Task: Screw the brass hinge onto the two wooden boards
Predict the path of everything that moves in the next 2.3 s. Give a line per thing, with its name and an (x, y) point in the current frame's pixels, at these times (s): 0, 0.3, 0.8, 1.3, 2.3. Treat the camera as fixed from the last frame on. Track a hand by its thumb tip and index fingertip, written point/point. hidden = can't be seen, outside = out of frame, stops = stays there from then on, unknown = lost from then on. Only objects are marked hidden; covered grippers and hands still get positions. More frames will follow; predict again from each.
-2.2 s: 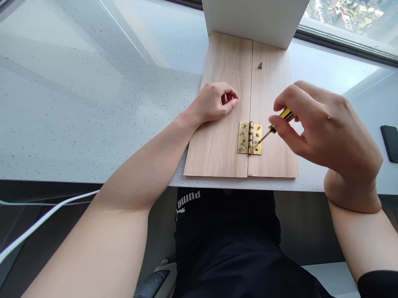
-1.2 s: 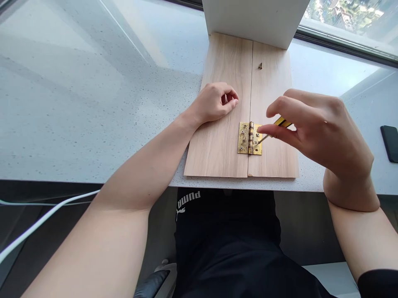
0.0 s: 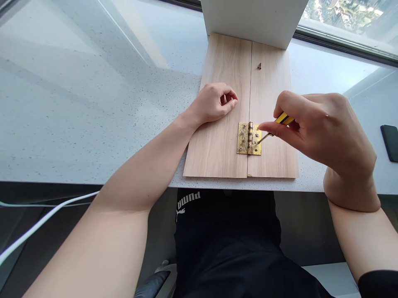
right hand: (267, 123)/(279, 126) (281, 122)/(259, 123) (279, 121)/(262, 125) (269, 122)/(270, 125) (275, 126)/(267, 124)

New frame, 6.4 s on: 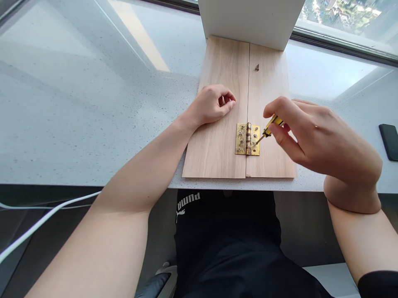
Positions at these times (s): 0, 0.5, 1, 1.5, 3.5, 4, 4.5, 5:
right hand: (275, 125)/(267, 129) (270, 126)/(265, 125) (260, 133)/(279, 127) (268, 126)/(260, 131) (261, 129)/(269, 140) (276, 124)/(250, 114) (266, 130)/(263, 134) (268, 135)/(253, 135)

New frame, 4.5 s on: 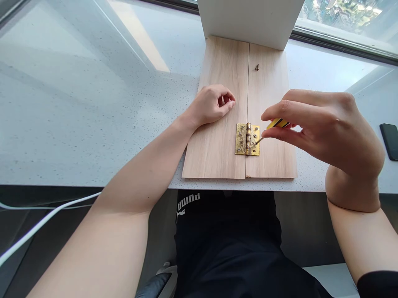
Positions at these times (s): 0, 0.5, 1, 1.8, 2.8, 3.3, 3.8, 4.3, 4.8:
yellow and black screwdriver: (272, 127) (265, 132) (267, 128) (267, 128) (266, 126) (266, 120) (282, 81) (274, 100) (272, 99)
left hand: (232, 105)/(233, 105) (231, 104)/(233, 105) (231, 104)/(233, 105) (233, 106)/(233, 106) (233, 106)/(234, 106) (233, 106)/(234, 106) (232, 105)/(234, 105) (232, 105)/(233, 105) (256, 79)/(250, 75)
right hand: (265, 131)/(263, 135) (268, 135)/(253, 135) (256, 141)/(258, 129) (259, 130)/(260, 134) (269, 125)/(255, 124) (254, 128)/(269, 121) (277, 90)/(285, 87) (273, 107)/(277, 105) (270, 103)/(277, 104)

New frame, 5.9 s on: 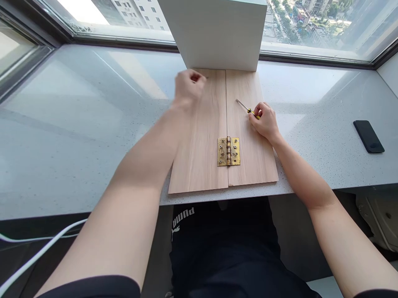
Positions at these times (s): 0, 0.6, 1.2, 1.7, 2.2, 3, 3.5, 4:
small metal screw: (206, 79) (195, 98) (125, 95) (57, 104) stops
small metal screw: hidden (219, 105) (219, 105) (219, 105) (221, 106) (202, 99) hidden hidden
left hand: (211, 74)/(198, 83) (206, 98)/(196, 100) (136, 96)/(123, 97) (157, 96)/(155, 89) (220, 108)/(226, 105) (208, 97)/(204, 98) unknown

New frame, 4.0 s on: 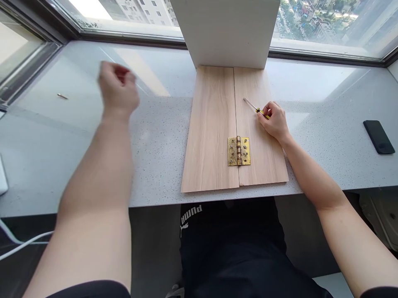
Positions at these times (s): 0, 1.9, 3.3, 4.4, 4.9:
yellow and black screwdriver: (259, 111) (260, 113) (258, 112) (278, 122) (251, 143)
left hand: (153, 77)/(152, 69) (138, 64)/(117, 68) (245, 162)/(240, 164) (246, 162)/(238, 159) (248, 161)/(238, 158)
right hand: (259, 114)/(265, 115) (260, 116)/(266, 117) (257, 116)/(262, 114) (241, 124)/(242, 97) (256, 148)/(240, 154)

